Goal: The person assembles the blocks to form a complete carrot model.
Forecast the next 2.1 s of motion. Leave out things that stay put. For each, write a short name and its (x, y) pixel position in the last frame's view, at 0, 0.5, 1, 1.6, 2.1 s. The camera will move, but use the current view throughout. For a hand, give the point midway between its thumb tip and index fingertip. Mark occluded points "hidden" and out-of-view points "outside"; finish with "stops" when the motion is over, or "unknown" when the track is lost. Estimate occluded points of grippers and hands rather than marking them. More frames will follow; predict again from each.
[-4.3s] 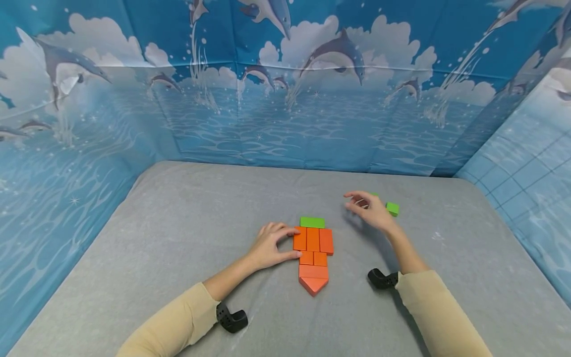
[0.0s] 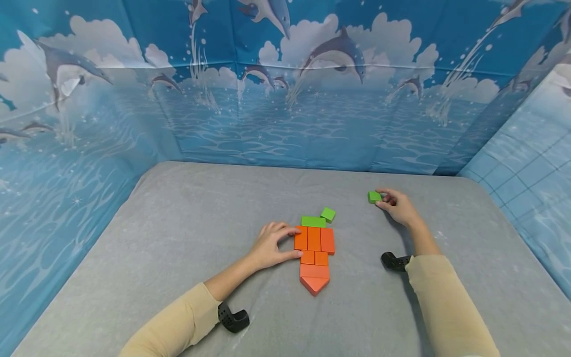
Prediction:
small green square block: (375, 197) (352, 192) (306, 204) (299, 208) (298, 211)
right hand: (386, 196) (362, 191) (317, 203) (310, 207) (310, 208)

